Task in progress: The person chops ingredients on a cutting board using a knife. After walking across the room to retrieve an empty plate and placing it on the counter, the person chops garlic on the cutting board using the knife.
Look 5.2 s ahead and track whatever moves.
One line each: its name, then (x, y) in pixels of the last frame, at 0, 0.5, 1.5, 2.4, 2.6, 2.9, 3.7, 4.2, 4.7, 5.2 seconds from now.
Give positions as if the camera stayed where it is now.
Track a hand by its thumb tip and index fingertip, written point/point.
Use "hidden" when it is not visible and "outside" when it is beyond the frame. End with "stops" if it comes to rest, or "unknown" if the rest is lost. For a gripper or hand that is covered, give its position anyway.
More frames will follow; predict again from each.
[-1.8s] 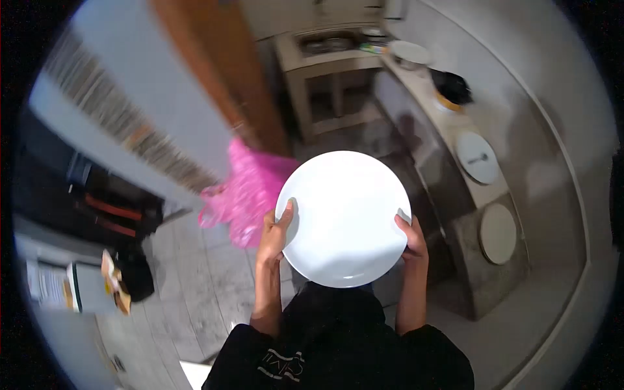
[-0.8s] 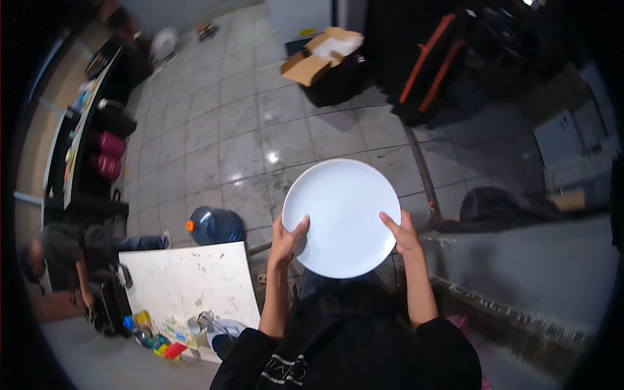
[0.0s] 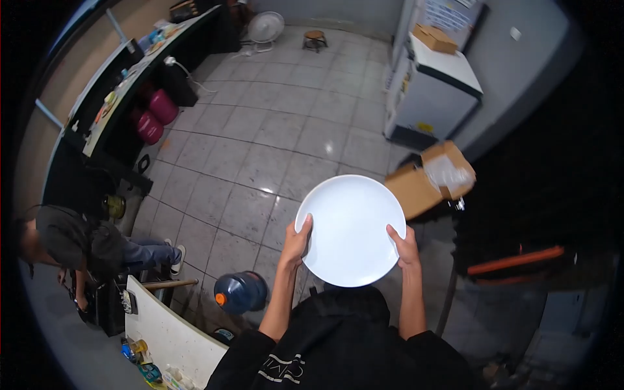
large empty white plate: (350, 230) (265, 110) (180, 69) (153, 58) (150, 60) (151, 58) (144, 65) (140, 67) stops
left hand: (311, 216)/(316, 218) (232, 109)/(238, 115) (161, 74)/(166, 77) (138, 64)/(143, 65) (134, 66)/(140, 68) (138, 66)/(138, 67) (134, 70)/(133, 70) (131, 73)/(133, 74) (131, 76)/(131, 78) (133, 74)/(130, 78)
right hand: (388, 227)/(385, 222) (288, 93)/(289, 97) (190, 56)/(192, 60) (160, 48)/(162, 51) (157, 49)/(159, 52) (156, 48)/(158, 50) (150, 55)/(152, 55) (147, 59)/(149, 61) stops

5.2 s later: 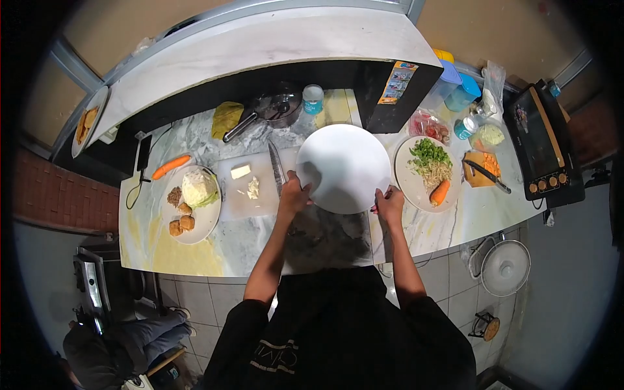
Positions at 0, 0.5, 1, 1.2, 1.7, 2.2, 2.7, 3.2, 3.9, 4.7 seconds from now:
large empty white plate: (343, 169) (347, 170) (349, 180) (349, 173) stops
large kitchen knife with black handle: (278, 174) (278, 174) (278, 174) (278, 174) (278, 174) (279, 177) (277, 180) (278, 181) (293, 186) (290, 199)
left hand: (312, 184)/(297, 177) (315, 192)/(301, 175) (316, 199)/(301, 189) (315, 192)/(301, 184) (247, 198)/(248, 190) (249, 200)/(243, 189) (242, 202)/(232, 187) (249, 199)/(248, 190) (253, 198)/(252, 194) (279, 187)/(279, 185)
right hand: (377, 189)/(378, 195) (383, 193)/(385, 200) (383, 207)/(386, 210) (382, 200)/(385, 204) (323, 200)/(327, 201) (282, 200)/(291, 190) (284, 203)/(292, 193) (284, 201)/(293, 194) (290, 196)/(298, 195) (293, 224)/(298, 208)

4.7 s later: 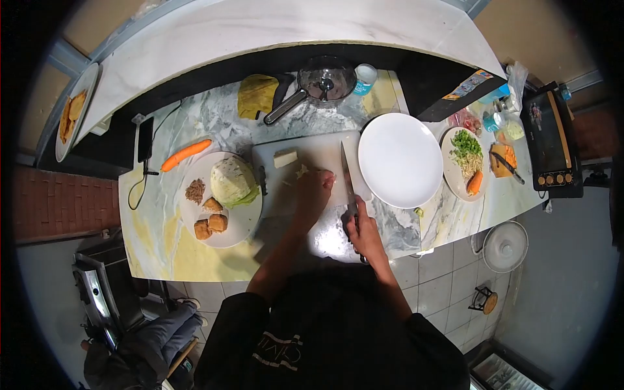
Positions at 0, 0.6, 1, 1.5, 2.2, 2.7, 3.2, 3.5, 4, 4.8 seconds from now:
large kitchen knife with black handle: (350, 191) (346, 194) (345, 190) (343, 190) (341, 188) (340, 188) (338, 188) (342, 188) (345, 185) (338, 188)
left hand: (333, 177)/(331, 174) (334, 185)/(331, 182) (335, 181)/(332, 177) (336, 183)/(337, 173) (339, 180)/(334, 183) (335, 191)/(333, 173) (338, 184)/(333, 181) (336, 180)/(330, 184) (333, 191)/(333, 174) (332, 193)/(332, 174)
right hand: (352, 218)/(355, 201) (347, 224)/(354, 188) (348, 217)/(354, 182) (348, 219)/(351, 184) (343, 221)/(349, 185) (342, 220)/(347, 186) (344, 219)/(344, 186) (348, 218)/(348, 186) (347, 220)/(351, 185) (342, 220)/(343, 188)

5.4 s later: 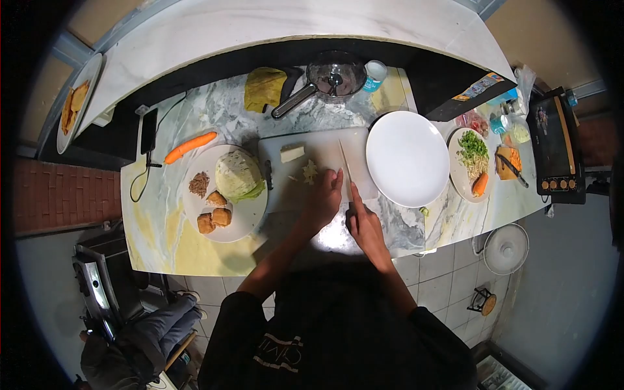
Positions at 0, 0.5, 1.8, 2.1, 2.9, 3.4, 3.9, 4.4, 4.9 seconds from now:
large kitchen knife with black handle: (351, 183) (346, 186) (352, 185) (357, 183) (358, 183) (356, 183) (341, 190) stops
left hand: (344, 182)/(336, 183) (342, 180)/(336, 183) (337, 188)/(338, 174) (343, 176)/(342, 171) (342, 169)/(337, 167) (337, 173)/(336, 163) (302, 177)/(300, 166) (312, 174)/(307, 161) (313, 171)/(307, 167)

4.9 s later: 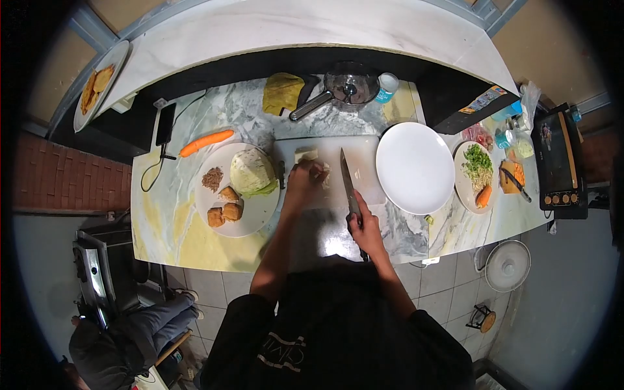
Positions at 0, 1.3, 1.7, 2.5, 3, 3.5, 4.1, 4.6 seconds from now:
left hand: (325, 173)/(320, 169) (320, 168)/(319, 170) (322, 169)/(322, 163) (321, 166)/(321, 165) (319, 164)/(318, 166) (330, 171)/(331, 170) (331, 166)/(336, 165) (332, 174)/(330, 167)

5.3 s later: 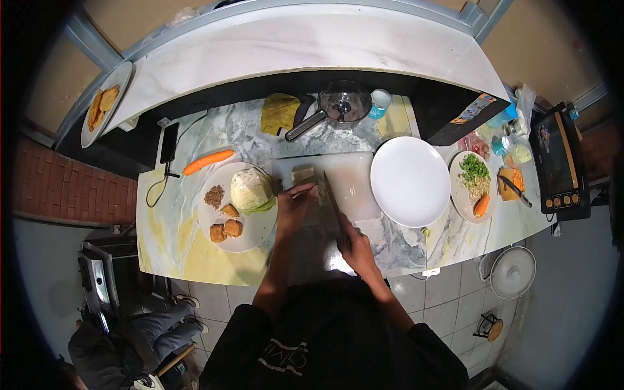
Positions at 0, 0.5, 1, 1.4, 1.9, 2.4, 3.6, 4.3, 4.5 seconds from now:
large kitchen knife with black handle: (336, 212) (346, 211) (357, 205) (352, 204) (351, 203) stops
small piece of garlic: (315, 190) (334, 190) (343, 194) stops
left hand: (314, 190)/(314, 186) (338, 192)/(335, 189) (346, 193)/(342, 193) (342, 193)/(340, 192) (344, 193)/(340, 193) (343, 195)/(341, 195) stops
right hand: (345, 238)/(344, 212) (353, 236)/(353, 211) (362, 231)/(364, 205) (357, 230)/(359, 204) (356, 232)/(357, 202) (355, 233)/(355, 202) (351, 233)/(351, 203) stops

